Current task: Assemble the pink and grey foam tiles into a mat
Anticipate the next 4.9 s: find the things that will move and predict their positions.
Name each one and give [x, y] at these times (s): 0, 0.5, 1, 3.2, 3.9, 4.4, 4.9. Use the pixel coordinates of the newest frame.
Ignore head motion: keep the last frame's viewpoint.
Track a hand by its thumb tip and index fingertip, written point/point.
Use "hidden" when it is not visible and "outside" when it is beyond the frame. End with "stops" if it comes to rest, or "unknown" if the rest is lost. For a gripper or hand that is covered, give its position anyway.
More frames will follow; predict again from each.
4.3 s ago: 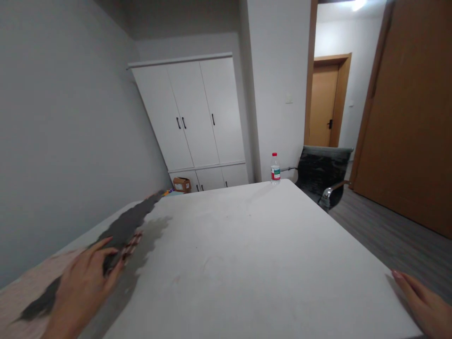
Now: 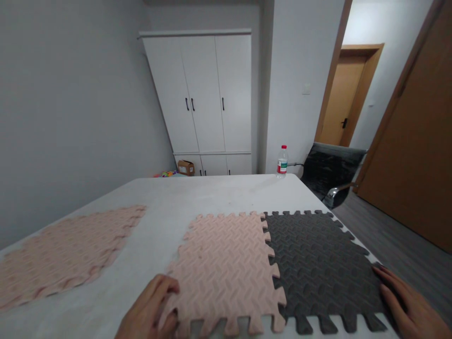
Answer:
pink foam tile: [71, 247] [71, 247] [71, 247] [229, 162] [287, 194] stops
right hand: [382, 291]/[375, 272] [382, 292]/[375, 272] [288, 225]/[285, 211] [308, 179]/[297, 181] [314, 201]/[315, 197] [316, 201]/[316, 201] [297, 197]/[300, 192]

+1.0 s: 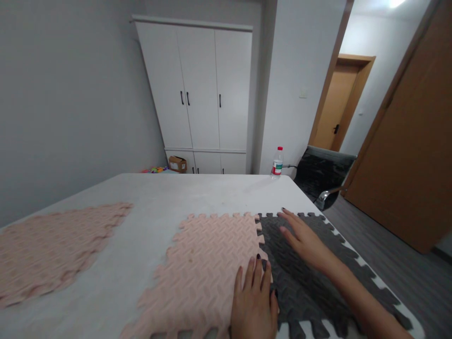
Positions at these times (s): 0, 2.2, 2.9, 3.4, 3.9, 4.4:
pink foam tile: [56, 247] [226, 162] [282, 196] stops
left hand: [272, 292]/[272, 265] [214, 191]/[212, 193] [262, 210]/[259, 207] [265, 211]/[262, 206] [281, 209]/[279, 200] [287, 211]/[283, 202]
right hand: [284, 228]/[281, 214] [305, 183]/[293, 183] [308, 204]/[309, 200] [309, 203]/[310, 204] [292, 199]/[294, 194] [288, 202]/[293, 196]

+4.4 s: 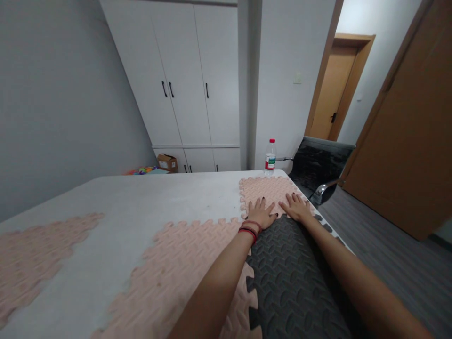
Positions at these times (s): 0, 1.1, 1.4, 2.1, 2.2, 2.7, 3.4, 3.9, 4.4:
pink foam tile: [32, 258] [97, 204] [114, 191] [212, 201] [211, 201] [212, 200] [213, 199] [211, 195] [211, 195]

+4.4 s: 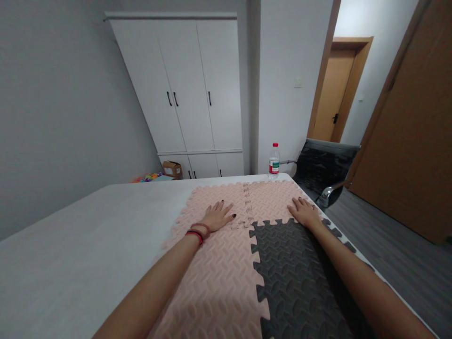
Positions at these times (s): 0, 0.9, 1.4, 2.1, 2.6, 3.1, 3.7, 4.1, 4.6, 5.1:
left hand: [231, 213]/[230, 202] [235, 218]/[233, 205] [234, 217]/[231, 204] [239, 218]/[235, 204] [245, 215]/[243, 205] [258, 212]/[252, 202] [249, 195]/[247, 188] [249, 193]/[247, 187] [251, 193]/[250, 186] [242, 221]/[245, 207]
right hand: [290, 205]/[294, 198] [236, 206]/[241, 197] [294, 196]/[295, 192] stops

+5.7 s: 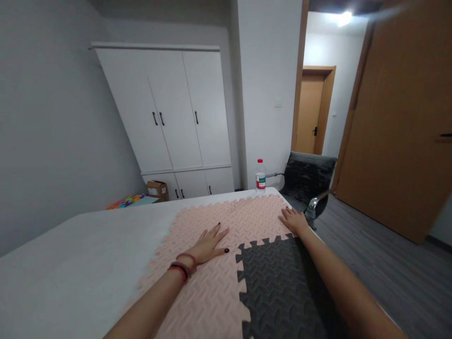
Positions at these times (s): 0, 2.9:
left hand: [227, 250]/[227, 230] outside
right hand: [280, 216]/[282, 210] outside

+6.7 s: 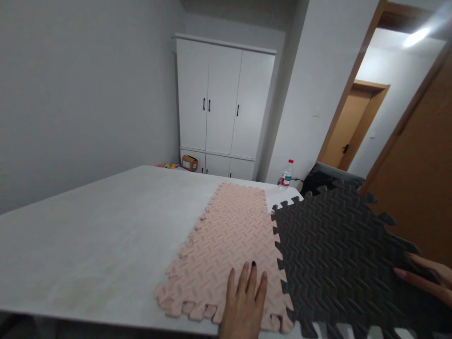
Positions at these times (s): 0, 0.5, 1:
left hand: [255, 313]/[266, 277] outside/[268, 278] outside/[255, 280]

